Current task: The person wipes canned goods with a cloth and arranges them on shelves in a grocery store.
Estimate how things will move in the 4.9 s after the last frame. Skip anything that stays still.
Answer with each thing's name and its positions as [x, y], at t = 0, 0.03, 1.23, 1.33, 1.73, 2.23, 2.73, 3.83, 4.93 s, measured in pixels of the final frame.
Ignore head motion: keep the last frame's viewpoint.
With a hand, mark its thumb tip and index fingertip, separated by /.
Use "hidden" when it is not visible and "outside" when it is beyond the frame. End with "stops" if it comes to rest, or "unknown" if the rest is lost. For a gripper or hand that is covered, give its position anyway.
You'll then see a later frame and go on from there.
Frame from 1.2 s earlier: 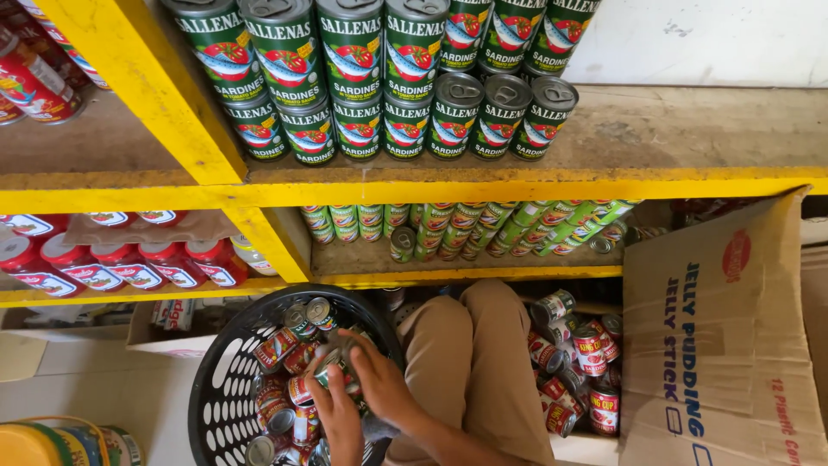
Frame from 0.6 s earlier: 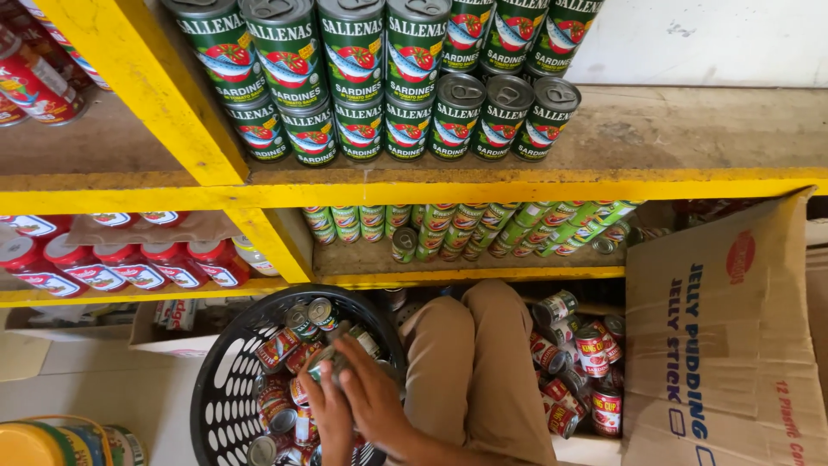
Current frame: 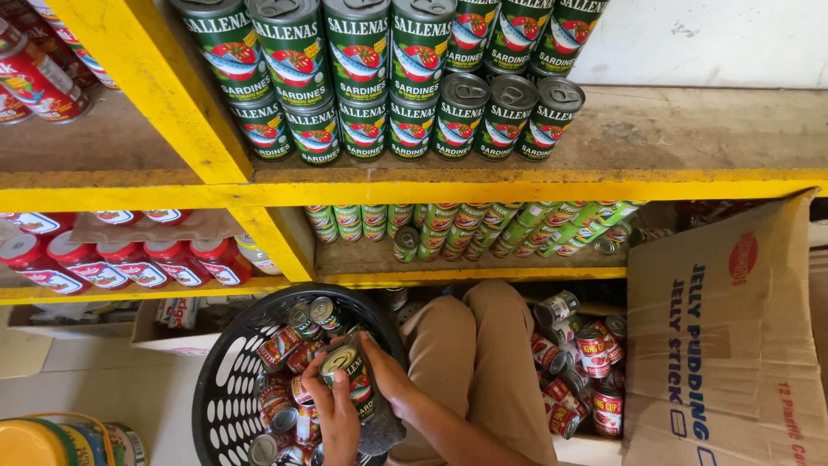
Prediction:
green sardine can: [348, 377] [348, 377] [331, 365] [333, 365] [343, 377] [332, 382] [334, 380] [328, 385] [338, 376]
gray cloth: [379, 427] [379, 427] [349, 371] [354, 373] [374, 422] [345, 363] [358, 408] [348, 390] [369, 420]
left hand: [336, 372]/[326, 355] [335, 372]/[326, 356] [315, 364]/[313, 359] [323, 365]/[322, 359] [329, 373]/[323, 361] [302, 366]/[328, 362] [311, 378]/[321, 367] [314, 389]/[331, 370] [340, 375]/[327, 362]
right hand: [366, 332]/[335, 344] [366, 332]/[335, 344] [344, 383]/[343, 351] [347, 371]/[348, 338] [364, 336]/[335, 338] [331, 400]/[330, 359] [339, 358]/[334, 336] [330, 396]/[329, 356] [365, 355]/[346, 342]

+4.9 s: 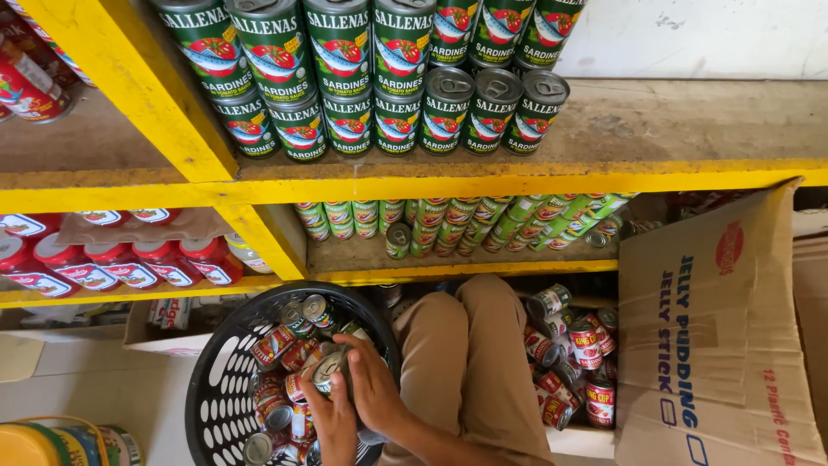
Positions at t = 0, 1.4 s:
right hand: [358, 352]/[338, 340] [360, 336]/[322, 334]

